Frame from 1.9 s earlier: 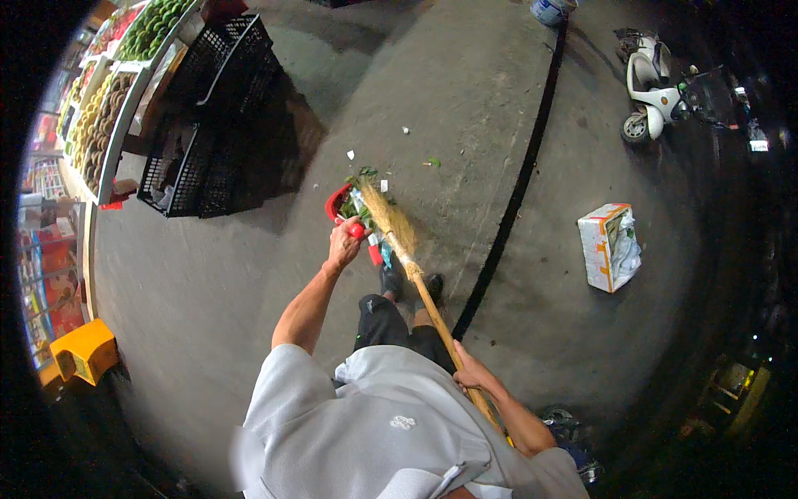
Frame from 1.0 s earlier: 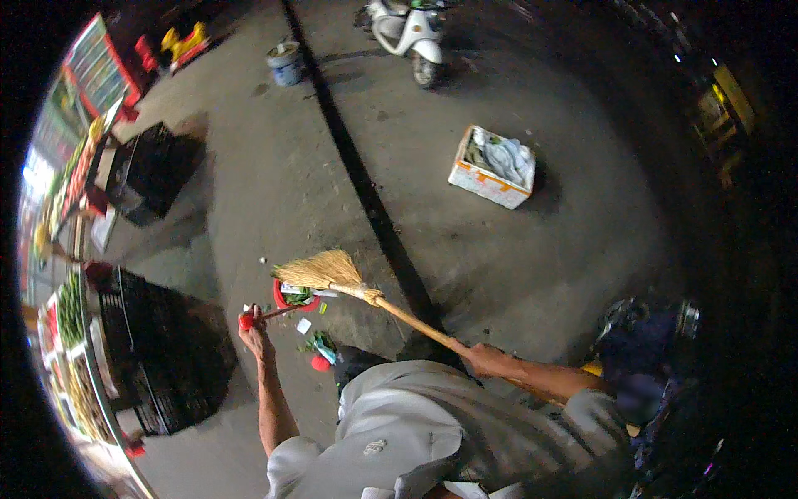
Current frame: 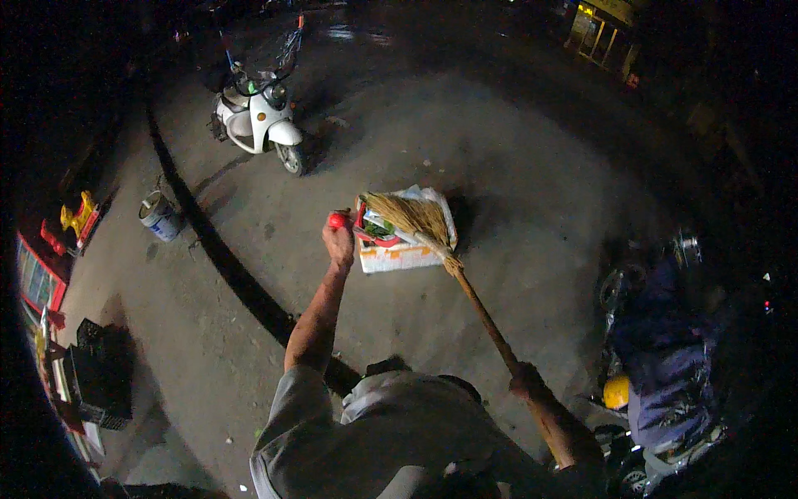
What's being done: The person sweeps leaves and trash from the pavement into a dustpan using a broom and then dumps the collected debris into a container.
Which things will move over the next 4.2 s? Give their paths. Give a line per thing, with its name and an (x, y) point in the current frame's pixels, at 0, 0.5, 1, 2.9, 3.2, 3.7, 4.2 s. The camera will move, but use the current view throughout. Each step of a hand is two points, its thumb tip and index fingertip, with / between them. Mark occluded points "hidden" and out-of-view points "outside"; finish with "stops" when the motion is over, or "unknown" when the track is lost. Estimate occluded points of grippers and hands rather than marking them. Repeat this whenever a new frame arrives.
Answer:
straw broom with wooden handle: (458, 272) (466, 232) (488, 212) (479, 196) (480, 195) (474, 194) (464, 190)
red long-handled dustpan: (372, 227) (394, 195) (406, 198) (411, 146) (419, 141) (408, 146) (370, 164)
left hand: (346, 215)/(349, 217) (416, 209)/(414, 209) (447, 232)/(446, 232) (423, 165)/(423, 158) (429, 158)/(428, 152) (420, 164)/(417, 156) (383, 181)/(378, 177)
right hand: (507, 377)/(512, 374) (515, 313)/(518, 302) (558, 268)/(560, 265) (560, 268)/(560, 263) (555, 260)/(554, 257) (555, 263)/(557, 261) (537, 241)/(533, 231)

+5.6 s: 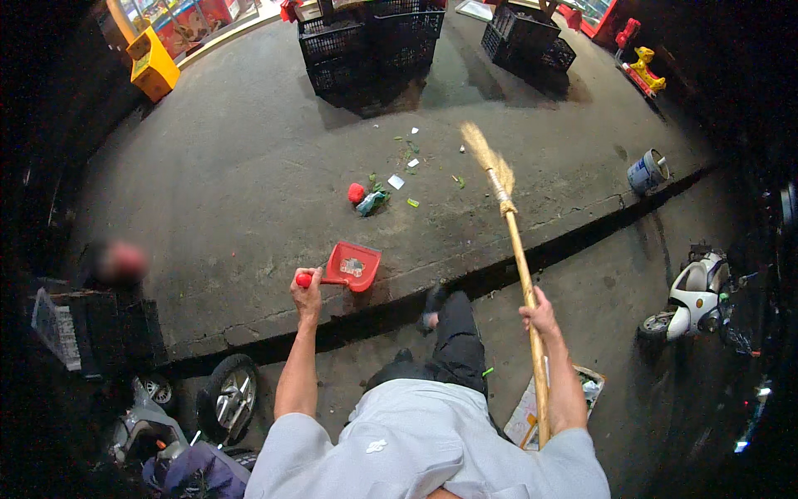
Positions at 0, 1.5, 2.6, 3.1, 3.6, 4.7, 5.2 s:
straw broom with wooden handle: (511, 218) (439, 136) (416, 139) (423, 157) (427, 206) (403, 176) (412, 194)
red long-handled dustpan: (352, 267) (328, 183) (316, 185) (313, 188) (312, 189) (311, 192) (317, 196)
small red plastic cup: (357, 193) (357, 193) (357, 193) (342, 194) (352, 215) (329, 223) (335, 226)
crumpled green plastic wrapper: (372, 201) (372, 201) (372, 201) (354, 177) (341, 165) (317, 190) (323, 191)
left hand: (319, 270)/(316, 276) (322, 199)/(317, 203) (316, 197)/(312, 201) (317, 197)/(312, 201) (322, 202)/(317, 206) (318, 202)/(313, 207) (317, 206)/(312, 211)
right hand: (521, 312)/(533, 288) (466, 182)/(468, 171) (463, 180)/(457, 163) (510, 213)/(495, 184) (477, 268)/(479, 245) (462, 227)/(454, 203) (525, 243)/(503, 220)

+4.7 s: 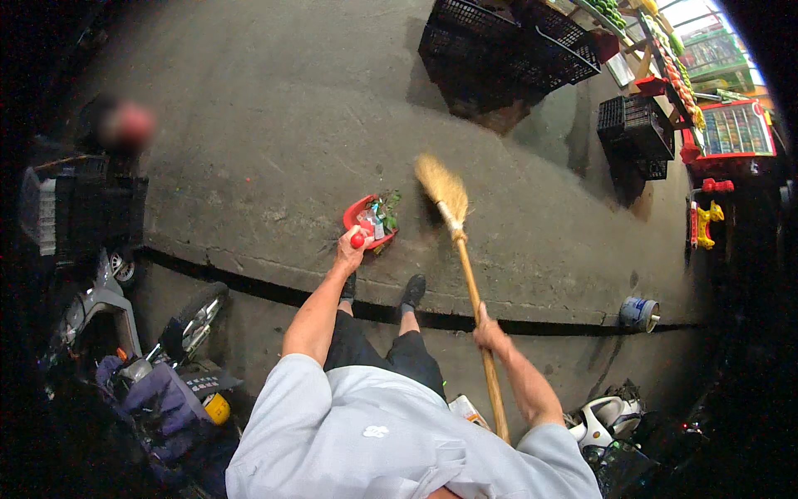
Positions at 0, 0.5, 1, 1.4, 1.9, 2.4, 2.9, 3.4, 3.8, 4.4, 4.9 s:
straw broom with wooden handle: (461, 247) (461, 289) (484, 242) (428, 316) (402, 395) (404, 465) outside outside outside (409, 492) (437, 437)
red long-handled dustpan: (369, 222) (373, 229) (380, 253) (361, 279) (378, 325) (438, 432) outside (463, 498) outside (470, 490) (363, 382)
small red plastic cup: (365, 228) (371, 238) (363, 241) (360, 253) (379, 281) (434, 375) (477, 452) (451, 461) stops
crumpled green plastic wrapper: (377, 225) (383, 232) (389, 239) (366, 275) (386, 324) (444, 416) (464, 498) hidden hidden hidden hidden
left hand: (372, 239)/(364, 240) (368, 242)/(362, 243) (361, 257)/(354, 259) (356, 251)/(353, 252) (338, 306)/(333, 308) (407, 418)/(405, 411) (462, 495)/(463, 494) (419, 487)/(420, 488) (423, 489)/(425, 491) (440, 485)/(441, 485) (358, 384)/(357, 381)
right hand: (479, 334)/(487, 304) (510, 396)/(510, 364) (507, 329)/(507, 302) (460, 402)/(463, 375) (378, 476)/(396, 457) (334, 496)/(356, 492) (318, 493)/(334, 498) (314, 489)/(323, 490) (315, 497)/(325, 498) (339, 498)/outside (378, 481)/(400, 473)

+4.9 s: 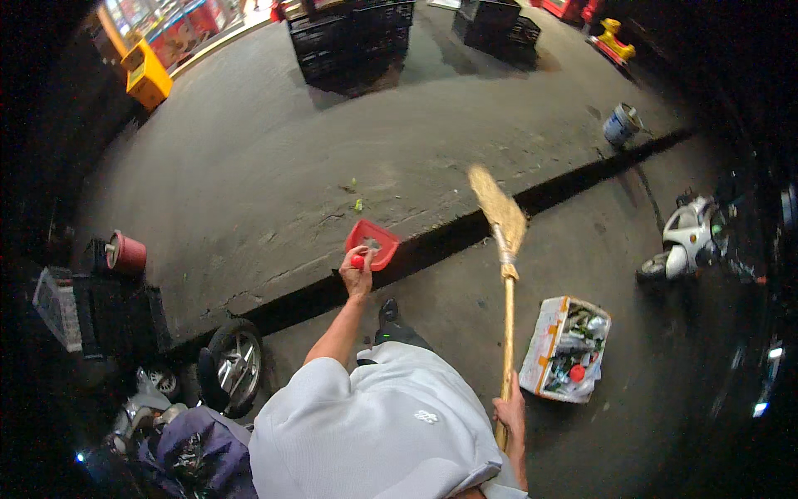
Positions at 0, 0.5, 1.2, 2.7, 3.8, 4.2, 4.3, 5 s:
straw broom with wooden handle: (510, 282) (392, 165) (397, 248) (385, 218) (491, 241) (521, 231) (514, 251) (575, 217)
red long-handled dustpan: (372, 245) (324, 228) (316, 230) (340, 284) (386, 265) (448, 243) (455, 239) (471, 233)
left hand: (370, 252)/(366, 248) (316, 223)/(312, 222) (325, 201)/(323, 201) (321, 296)/(319, 297) (368, 278)/(365, 279) (431, 252)/(428, 253) (443, 247)/(440, 248) (456, 244)/(453, 244)
right hand: (497, 402)/(515, 372) (438, 238)/(438, 209) (485, 325)/(473, 289) (460, 292)/(448, 261) (513, 348)/(522, 315) (548, 302)/(549, 292) (553, 318)/(554, 308) (595, 297)/(598, 272)

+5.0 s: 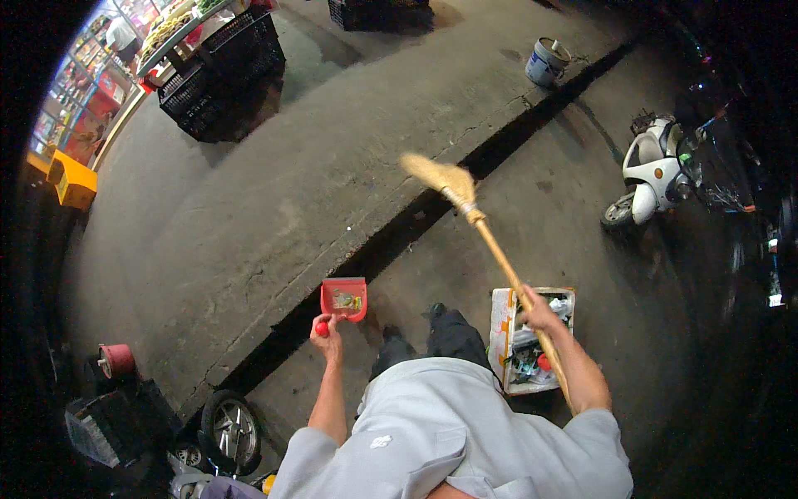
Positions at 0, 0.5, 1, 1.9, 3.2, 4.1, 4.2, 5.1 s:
straw broom with wooden handle: (481, 225) (535, 194) (505, 246) (464, 288) (465, 285) (459, 324) (460, 323) (428, 324)
red long-handled dustpan: (344, 298) (384, 286) (393, 262) (368, 279) (363, 279) (359, 306) (357, 308) (320, 325)
left hand: (330, 317)/(328, 318) (366, 318)/(363, 319) (378, 278)/(375, 278) (364, 281)/(361, 279) (361, 285)/(359, 282) (349, 316)/(349, 312) (349, 320)/(348, 316) (319, 340)/(315, 338)
right hand: (522, 319)/(524, 285) (552, 249)/(555, 227) (550, 319)/(545, 291) (508, 379)/(509, 345) (490, 375)/(497, 340) (489, 416)/(495, 385) (488, 414)/(494, 383) (448, 415)/(460, 383)

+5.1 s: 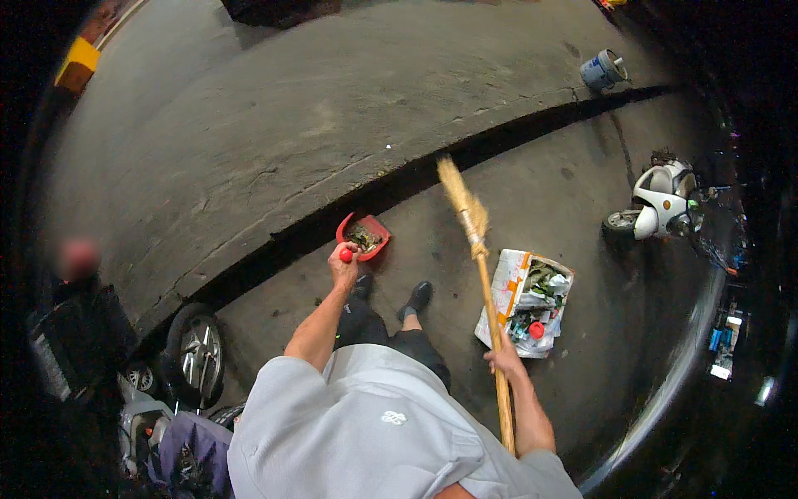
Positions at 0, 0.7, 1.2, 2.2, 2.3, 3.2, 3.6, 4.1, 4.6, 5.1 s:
straw broom with wooden handle: (481, 259) (431, 293) (440, 273) (474, 263) (466, 255) (403, 294) (351, 327) (401, 372) (422, 428) (406, 424)
red long-handled dustpan: (364, 236) (340, 237) (339, 244) (310, 276) (308, 274) (291, 272) (287, 272) (317, 279) (455, 349) (576, 388)
left hand: (358, 252)/(355, 249) (337, 246)/(334, 243) (333, 265)/(331, 262) (292, 283)/(289, 284) (285, 284)/(282, 284) (283, 287)/(280, 288) (285, 284)/(283, 284) (299, 297)/(297, 296) (417, 348)/(419, 345) (505, 400)/(509, 401)
right hand: (485, 357)/(498, 326) (477, 391)/(478, 357) (444, 362)/(457, 333) (469, 346)/(482, 319) (460, 334)/(472, 306) (417, 393)/(428, 360) (402, 422)/(399, 389) (389, 461)/(408, 437) (374, 466)/(397, 459) (348, 443)/(370, 442)

